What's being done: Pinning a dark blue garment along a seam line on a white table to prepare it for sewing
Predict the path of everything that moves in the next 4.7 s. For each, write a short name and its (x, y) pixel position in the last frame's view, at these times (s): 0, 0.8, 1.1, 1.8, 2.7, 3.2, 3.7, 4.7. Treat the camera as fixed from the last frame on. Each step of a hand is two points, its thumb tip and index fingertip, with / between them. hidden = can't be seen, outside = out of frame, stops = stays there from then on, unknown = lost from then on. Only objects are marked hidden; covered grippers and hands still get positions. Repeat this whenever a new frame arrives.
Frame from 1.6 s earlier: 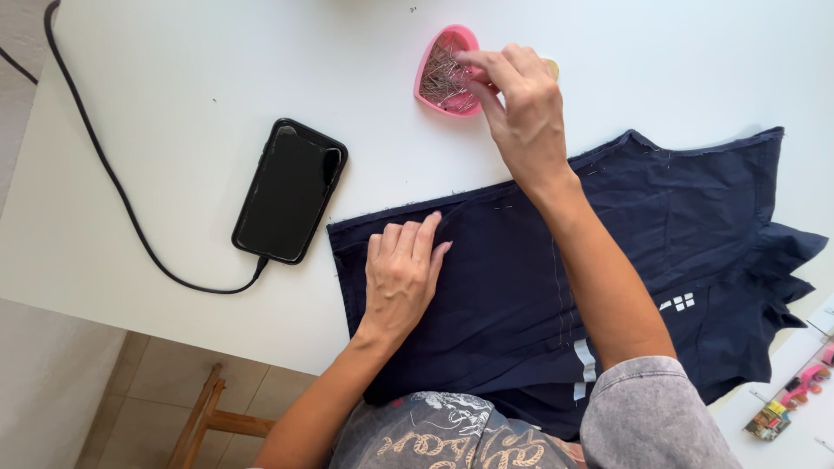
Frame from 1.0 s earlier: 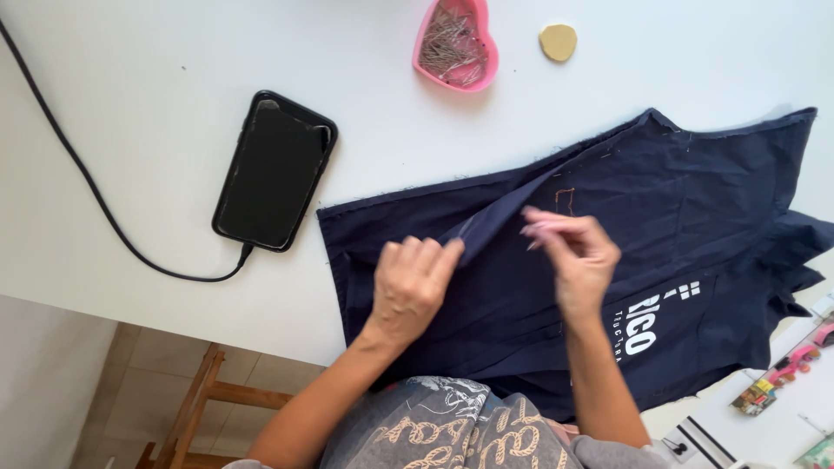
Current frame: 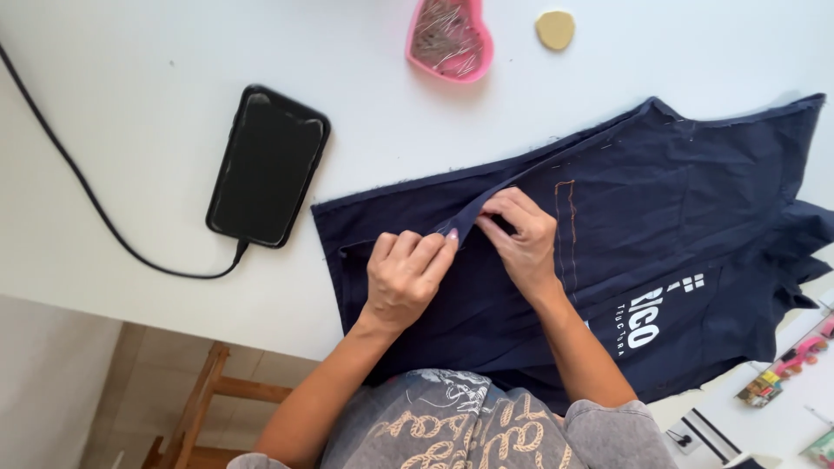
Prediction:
dark blue garment: (573, 261) (568, 263) (570, 264) (584, 270) (593, 280) (595, 282) (585, 280) (609, 309)
silver sewing pin: (478, 216) (485, 217) (483, 221) (452, 207) (458, 220) (441, 209) stops
left hand: (449, 240)/(459, 243) (452, 250)/(460, 245) (455, 247)/(460, 246) (438, 222)/(430, 208) (448, 229)/(448, 223) (407, 223)/(399, 214) (369, 228)/(364, 213) (362, 228)/(353, 222)
right hand: (470, 210)/(474, 212) (476, 209)/(478, 214) (476, 212)/(481, 219) (461, 207)/(458, 211) (467, 217)/(465, 217) (471, 205)/(478, 197) (435, 46)/(441, 14) (484, 72)/(493, 80)

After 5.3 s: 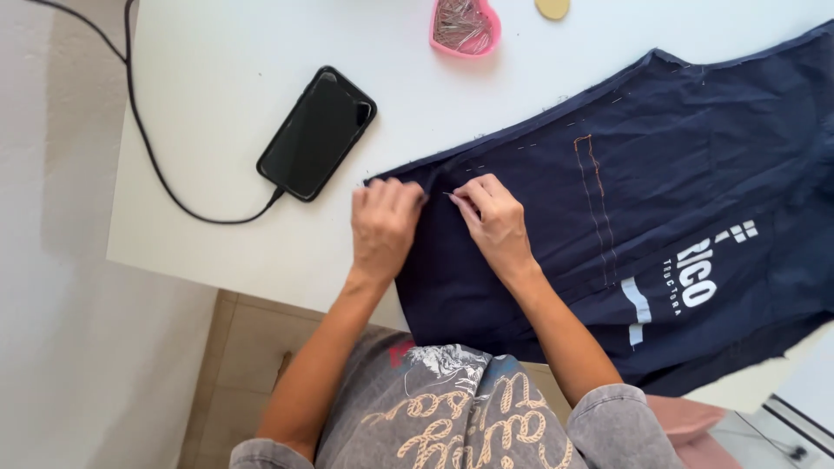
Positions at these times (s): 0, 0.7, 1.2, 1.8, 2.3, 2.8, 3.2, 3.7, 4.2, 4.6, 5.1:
dark blue garment: (612, 234) (579, 211) (584, 211) (613, 222) (632, 225) (660, 242) (674, 253) (675, 248) (756, 232) (736, 204) (814, 166)
silver sewing pin: (447, 194) (464, 207) (455, 204) (435, 185) (438, 189) (448, 194) hidden hidden hidden hidden hidden
left hand: (426, 192)/(419, 192) (429, 223)/(431, 226) (423, 211)/(425, 218) (430, 192)/(425, 189) (426, 193)/(426, 190) (437, 199)/(443, 195) (470, 216)/(486, 186) (526, 211)/(541, 168) (623, 214)/(633, 166) (686, 77)/(677, 46) (744, 50)/(730, 51)
right hand: (454, 195)/(456, 195) (461, 201)/(462, 202) (456, 196)/(456, 197) (444, 180)/(441, 185) (448, 186)/(443, 186) (453, 198)/(450, 192) (652, 217)/(700, 198) (690, 251)/(739, 244) (814, 166)/outside (742, 77)/(759, 73) (731, 59)/(745, 59)

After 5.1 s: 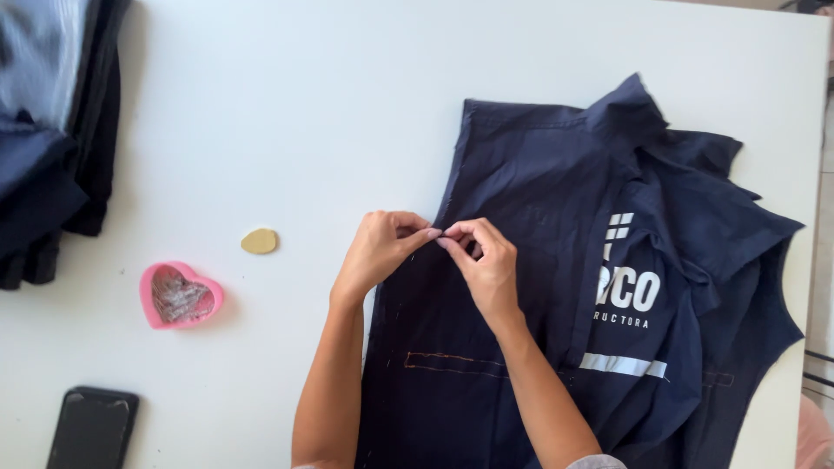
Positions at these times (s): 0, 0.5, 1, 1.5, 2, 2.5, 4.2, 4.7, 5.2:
dark blue garment: (560, 313) (560, 308) (561, 292) (560, 292) (564, 298) (565, 303) (548, 291) (548, 296) (551, 306)
silver sewing pin: (439, 236) (467, 233) (474, 263) stops
left hand: (435, 236)/(433, 234) (424, 258)/(416, 244) (421, 270)/(412, 258) (409, 252)/(402, 266) (405, 256)/(402, 273) (392, 273)/(408, 276) (393, 249)/(387, 223) (393, 250)/(391, 231) (394, 253)/(392, 236)
right hand: (440, 239)/(448, 237) (470, 230)/(473, 231) (425, 218)/(430, 220) (447, 221)/(462, 242) (462, 238)/(467, 251) (470, 248)/(481, 265) unknown

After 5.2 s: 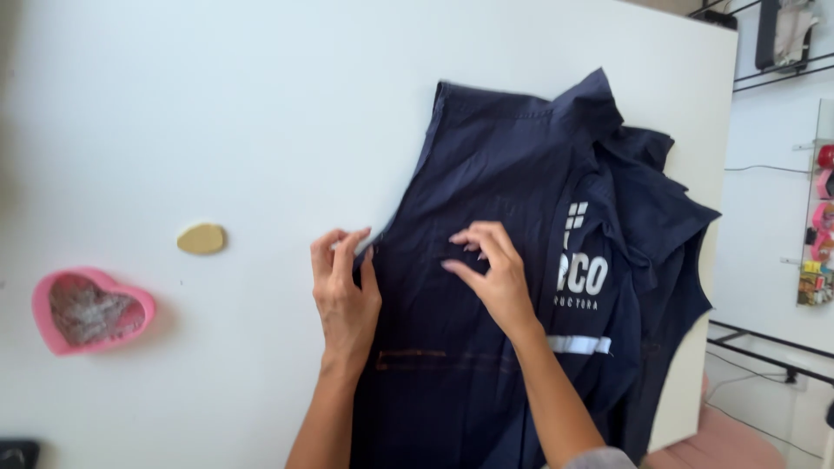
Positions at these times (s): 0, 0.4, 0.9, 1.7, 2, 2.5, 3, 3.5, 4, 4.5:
dark blue garment: (521, 293) (532, 298) (524, 321) (555, 363) (575, 379) (569, 374) (574, 376) (584, 412) (558, 401) (524, 365)
silver sewing pin: (446, 258) (441, 251) (441, 248) (522, 432) hidden hidden hidden outside (547, 386) (385, 265)
left hand: (366, 248)/(366, 229) (359, 245)/(364, 232) (318, 241)/(324, 225) outside/(317, 459) outside outside outside (549, 409)/(571, 388) (466, 358)/(473, 352) (367, 289)/(348, 281)
right hand: (445, 259)/(455, 239) (449, 257)/(457, 256) (443, 260)/(451, 258) (551, 447)/(552, 448) outside unknown

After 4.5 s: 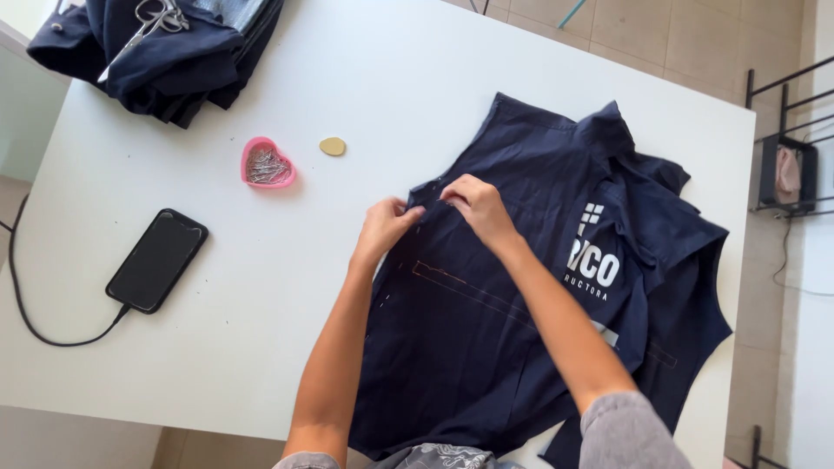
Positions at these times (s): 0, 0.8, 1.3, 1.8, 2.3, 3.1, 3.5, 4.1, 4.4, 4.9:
dark blue garment: (528, 287) (523, 286) (523, 284) (523, 287) (515, 287) (485, 275) (496, 272) (521, 284) stops
silver sewing pin: hidden hidden hidden hidden hidden (263, 166) (293, 160) (432, 263) (417, 243) (415, 240)
left hand: (424, 215)/(411, 216) (426, 215)/(422, 212) (426, 213)/(423, 211) (420, 213)/(423, 213) (411, 214)/(412, 213) (391, 268)/(398, 254) (407, 254)/(380, 262) (404, 250)/(406, 249) (403, 251)/(404, 251) (407, 256)/(403, 256)
right hand: (444, 200)/(441, 199) (430, 195)/(438, 200) (429, 198)/(437, 200) (430, 203)/(431, 205) (304, 175)/(303, 168) (269, 161)/(265, 163) (294, 162)/(296, 161) (432, 264)/(432, 259) (418, 241)/(419, 237) (417, 238)/(417, 236)

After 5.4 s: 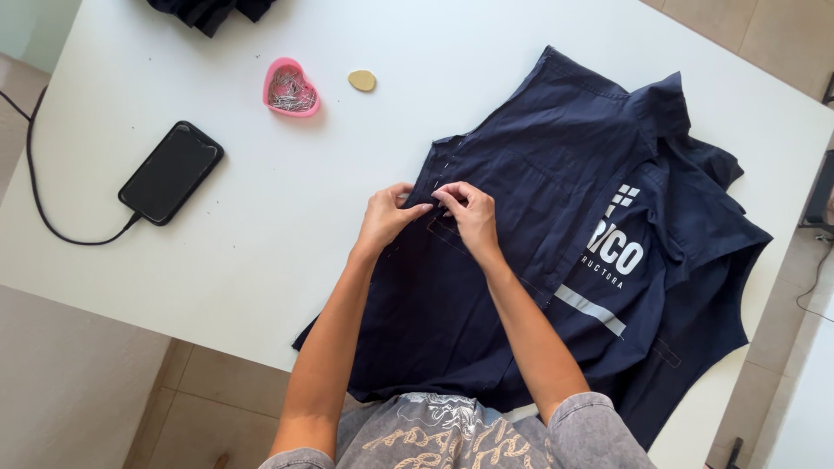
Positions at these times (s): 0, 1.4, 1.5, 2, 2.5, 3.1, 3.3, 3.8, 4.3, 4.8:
silver sewing pin: (434, 194) (423, 210) (422, 210) (421, 214) (413, 222) (417, 222) (416, 225) hidden hidden hidden
left hand: (426, 207)/(419, 197) (421, 225)/(420, 217) (422, 225)/(420, 216) (406, 237)/(402, 233) (413, 239)/(410, 236) (411, 235)/(412, 233) (412, 234)/(414, 233) (407, 234)/(401, 235) (362, 259)/(363, 276) (360, 258)/(364, 271)
right hand: (434, 191)/(434, 192) (425, 211)/(427, 206) (424, 211)/(426, 206) (423, 212)/(425, 210) (414, 221)/(417, 222) (418, 222)/(421, 222) (420, 224)/(421, 225) (456, 220)/(469, 218) (449, 215)/(455, 217) (464, 219)/(463, 210)

